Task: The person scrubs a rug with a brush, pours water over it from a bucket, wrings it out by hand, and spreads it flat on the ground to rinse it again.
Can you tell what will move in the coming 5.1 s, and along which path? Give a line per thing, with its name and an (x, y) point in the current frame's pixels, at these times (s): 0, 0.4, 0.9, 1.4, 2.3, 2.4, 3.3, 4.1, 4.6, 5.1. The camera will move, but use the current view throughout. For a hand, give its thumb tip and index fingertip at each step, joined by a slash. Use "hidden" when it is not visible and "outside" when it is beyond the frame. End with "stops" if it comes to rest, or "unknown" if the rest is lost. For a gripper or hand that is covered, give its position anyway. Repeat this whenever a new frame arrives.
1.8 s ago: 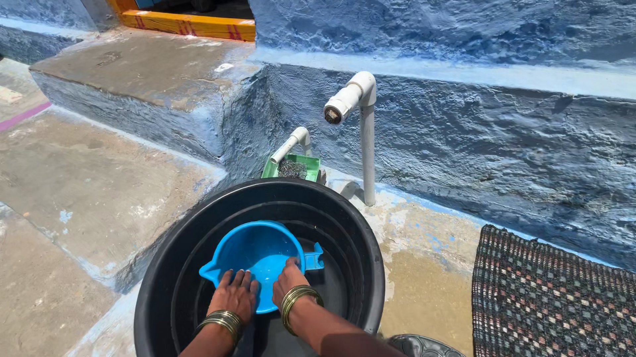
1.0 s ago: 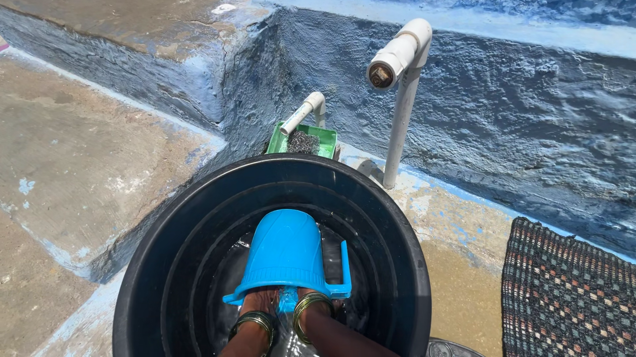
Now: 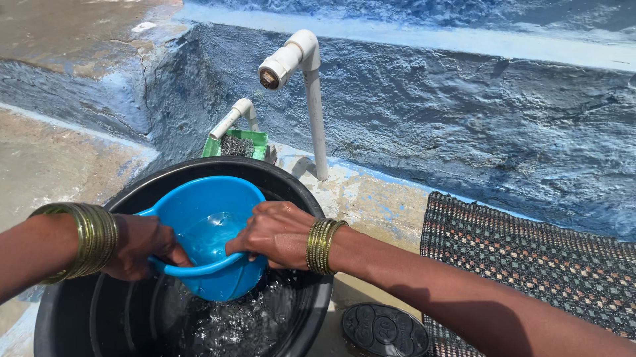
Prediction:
blue plastic mug: (211, 234) (395, 116) (586, 267) (574, 282) outside outside outside outside stops
dark oval scrub brush: (385, 330) (385, 330) (385, 330) (385, 330) hidden hidden (497, 307) outside outside outside
left hand: (140, 271)/(195, 274) (346, 154)/(354, 148) (526, 272)/(533, 283) (496, 249)/(498, 223) (439, 322)/(427, 302) (435, 326)/(425, 308) (539, 286)/(506, 281) outside outside/(608, 348) unknown
right hand: (258, 253)/(234, 254) (431, 150)/(414, 146) (583, 327)/(570, 313) (542, 294)/(540, 295) outside outside outside outside outside outside

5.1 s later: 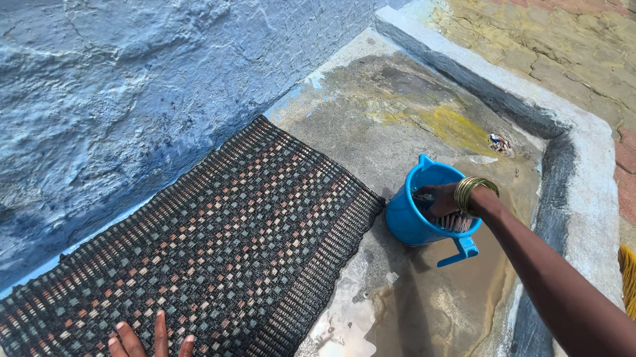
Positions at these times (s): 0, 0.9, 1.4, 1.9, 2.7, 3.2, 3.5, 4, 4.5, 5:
dark oval scrub brush: (442, 208) (459, 187) (193, 263) (189, 273) outside (0, 329) (172, 213) (164, 257) (125, 321) outside
right hand: (424, 217)/(415, 195) (443, 194)/(440, 165) (201, 296)/(194, 237) (197, 295)/(186, 252) outside (48, 340)/(22, 307) (170, 236)/(156, 207) (176, 282)/(150, 253) (159, 348)/(126, 322) outside

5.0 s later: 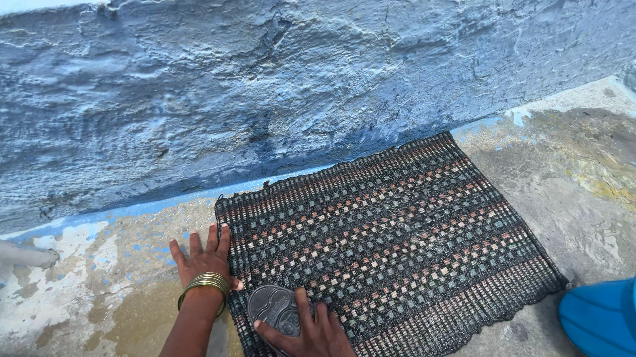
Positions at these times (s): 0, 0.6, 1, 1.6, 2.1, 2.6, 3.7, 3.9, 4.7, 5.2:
dark oval scrub brush: (276, 314) (299, 225) (289, 207) (234, 221) (270, 212) (342, 192) (398, 191) (257, 236) (391, 172) (315, 188)
right hand: (295, 326)/(273, 296) (307, 250)/(296, 218) (294, 229)/(289, 198) (247, 238)/(234, 209) (273, 235)/(266, 202) (330, 212)/(330, 183) (372, 209)/(375, 178) (268, 259)/(258, 224) (367, 187)/(367, 159) (312, 214)/(302, 185)

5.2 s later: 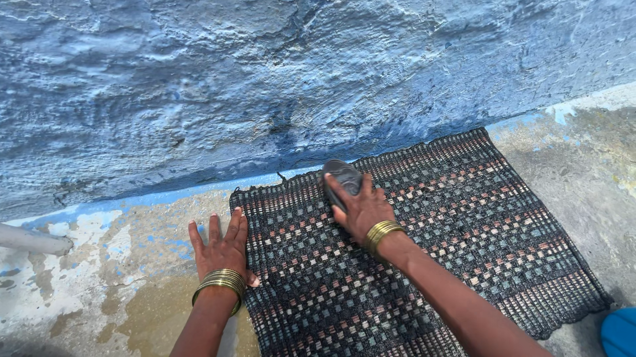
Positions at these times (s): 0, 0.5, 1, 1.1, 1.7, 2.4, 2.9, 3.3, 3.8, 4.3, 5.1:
dark oval scrub brush: (343, 184) (273, 198) (285, 220) (283, 231) (301, 247) (385, 198) (312, 242) (263, 220) (345, 190) (279, 216) (263, 247)
left hand: (255, 286)/(245, 215) (257, 284)/(247, 219) (255, 286)/(249, 214) (254, 286)/(248, 214) (253, 285)/(247, 216) (252, 284)/(246, 215) (254, 285)/(246, 216) (254, 281)/(246, 213) (257, 287)/(243, 213) (264, 281)/(206, 215) (255, 279)/(201, 215)
right hand: (338, 212)/(329, 180) (278, 230)/(268, 196) (290, 246)/(282, 209) (293, 259)/(279, 222) (310, 274)/(292, 237) (369, 225)/(362, 191) (318, 273)/(297, 237) (272, 247)/(261, 210) (336, 217)/(336, 181) (291, 254)/(260, 224) (278, 275)/(244, 243)

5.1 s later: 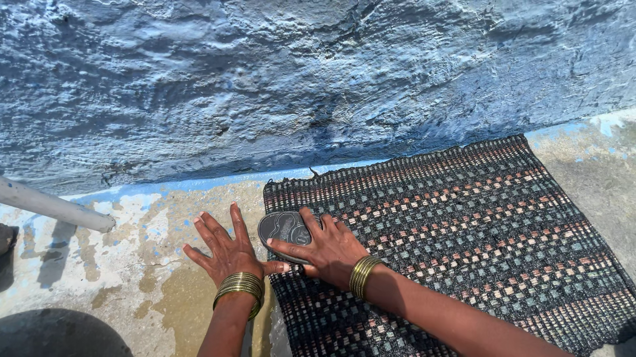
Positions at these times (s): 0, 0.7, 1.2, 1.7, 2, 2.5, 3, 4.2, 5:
dark oval scrub brush: (288, 235) (447, 173) (452, 186) (307, 287) (306, 251) (446, 189) (412, 225) (398, 252) (441, 191)
left hand: (277, 267)/(229, 200) (279, 271)/(263, 220) (282, 273)/(269, 216) (251, 235)/(272, 219) (254, 239)/(271, 220) (270, 284)/(265, 226) (279, 301)/(266, 225) (273, 298)/(265, 227) (270, 304)/(265, 231)
right hand: (301, 263)/(270, 230) (425, 183)/(431, 154) (427, 207)/(429, 172) (325, 321)/(292, 287) (315, 288)/(288, 251) (422, 211)/(425, 175) (404, 256)/(392, 220) (397, 295)/(382, 254) (419, 206)/(425, 171)

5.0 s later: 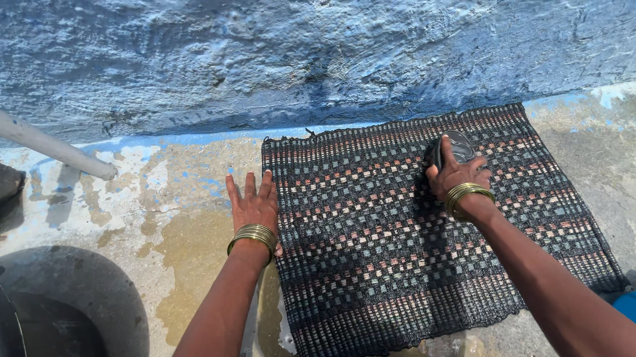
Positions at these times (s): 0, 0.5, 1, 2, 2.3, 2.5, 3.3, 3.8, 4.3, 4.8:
dark oval scrub brush: (450, 156) (492, 147) (355, 253) (365, 138) (399, 137) (447, 138) (335, 191) (405, 167) (461, 170) (432, 181)
left hand: (273, 254)/(272, 186) (278, 255)/(273, 181) (275, 256)/(274, 183) (274, 249)/(274, 181) (273, 256)/(273, 184) (274, 245)/(277, 185) (273, 256)/(273, 181) (271, 222)/(277, 179) (276, 259)/(276, 187) (275, 253)/(275, 182)
right hand: (427, 170)/(436, 136) (462, 164)/(470, 132) (371, 284)/(348, 242) (359, 164)/(360, 129) (387, 163)/(386, 125) (415, 158)/(424, 124) (334, 220)/(331, 179) (392, 196)/(395, 156) (439, 185)/(451, 150) (411, 210)/(411, 169)

